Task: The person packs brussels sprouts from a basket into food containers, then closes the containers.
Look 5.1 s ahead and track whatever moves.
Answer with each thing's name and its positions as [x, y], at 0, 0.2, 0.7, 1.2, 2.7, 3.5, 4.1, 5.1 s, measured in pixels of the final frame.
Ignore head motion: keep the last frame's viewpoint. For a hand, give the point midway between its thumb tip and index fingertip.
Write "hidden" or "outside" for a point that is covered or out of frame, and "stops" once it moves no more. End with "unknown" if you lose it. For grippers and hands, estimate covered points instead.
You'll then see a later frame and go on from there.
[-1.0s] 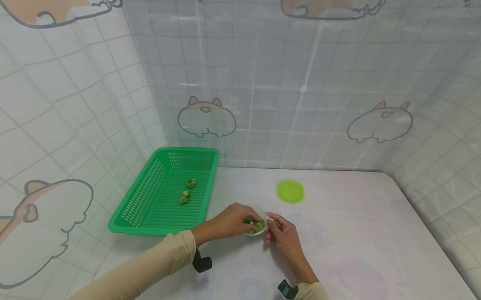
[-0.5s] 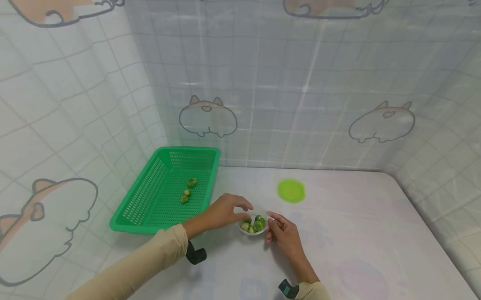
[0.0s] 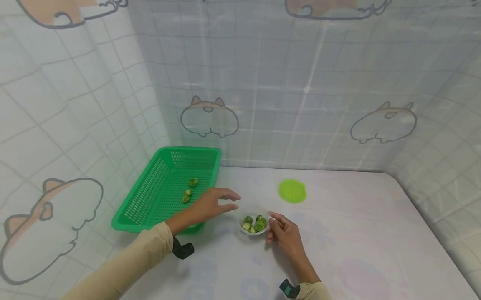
large brussels sprout: [194, 182] [194, 182] [194, 182] [194, 182] [195, 181] [194, 179] [204, 175] [237, 196]
left hand: [232, 206] [227, 202] [204, 183] [189, 176] [188, 181] [189, 178] [198, 176] [232, 198]

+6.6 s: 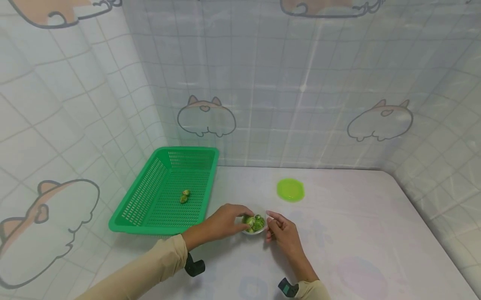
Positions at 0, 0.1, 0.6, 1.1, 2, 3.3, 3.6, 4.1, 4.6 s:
left hand: [246, 224] [245, 224] [242, 221] [231, 204] [188, 182] [179, 187] [180, 191] [180, 191] [178, 185]

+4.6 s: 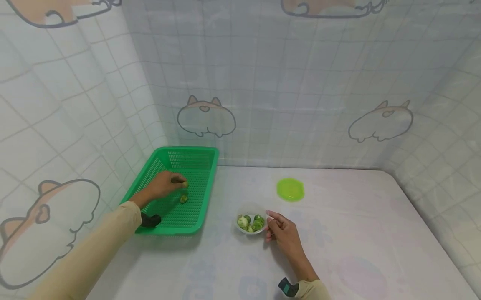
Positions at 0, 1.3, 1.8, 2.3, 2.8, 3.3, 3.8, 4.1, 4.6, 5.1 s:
small round brussels sprout: [185, 184] [218, 188] [234, 195] [248, 201] [255, 209] [259, 212] [257, 215] [254, 218] stops
left hand: [178, 185] [209, 189] [226, 196] [241, 202] [250, 211] [254, 215] [254, 216] [252, 214] [243, 204] [225, 191]

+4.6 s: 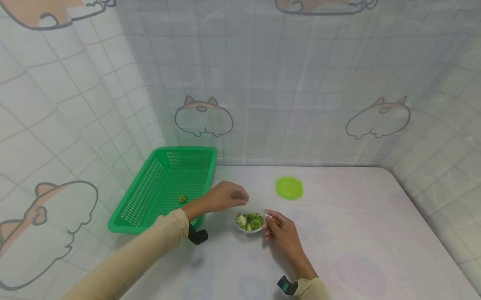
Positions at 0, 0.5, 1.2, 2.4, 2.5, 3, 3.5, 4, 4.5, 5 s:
small green brussels sprout: [183, 199] [183, 199] [183, 199] [183, 199] [183, 199] [183, 198] [183, 199] [183, 194] [185, 186] [191, 185]
left hand: [241, 204] [223, 190] [194, 183] [176, 190] [175, 192] [178, 198] [176, 199] [177, 194] [178, 188] [183, 187]

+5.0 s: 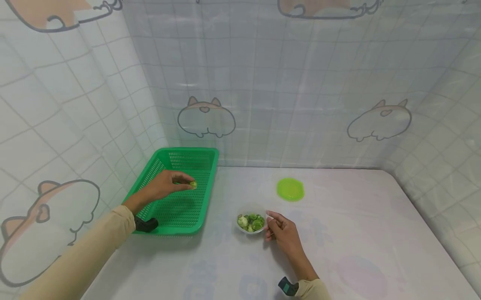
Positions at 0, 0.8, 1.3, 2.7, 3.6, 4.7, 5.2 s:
small green brussels sprout: [193, 185] [217, 191] [240, 201] [258, 213] stops
left hand: [185, 187] [208, 192] [233, 204] [251, 213] [261, 190] [267, 191] [268, 191]
right hand: [261, 217] [261, 217] [261, 217] [260, 217] [276, 209] [302, 193] [300, 193]

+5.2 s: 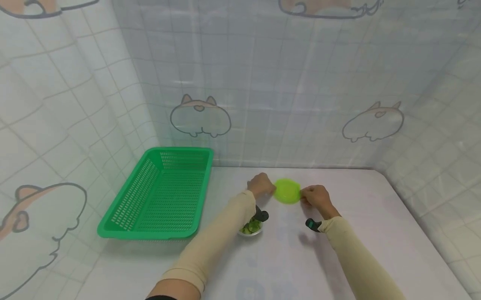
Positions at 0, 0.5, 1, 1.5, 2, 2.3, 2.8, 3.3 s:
round lime-green lid: [287, 191] [282, 187] [260, 201] [248, 219] stops
left hand: [265, 192] [263, 185] [239, 198] [225, 217] [225, 215] [226, 216] stops
right hand: [297, 195] [291, 192] [270, 208] [257, 224] [256, 219] [257, 217] [257, 220] [258, 222]

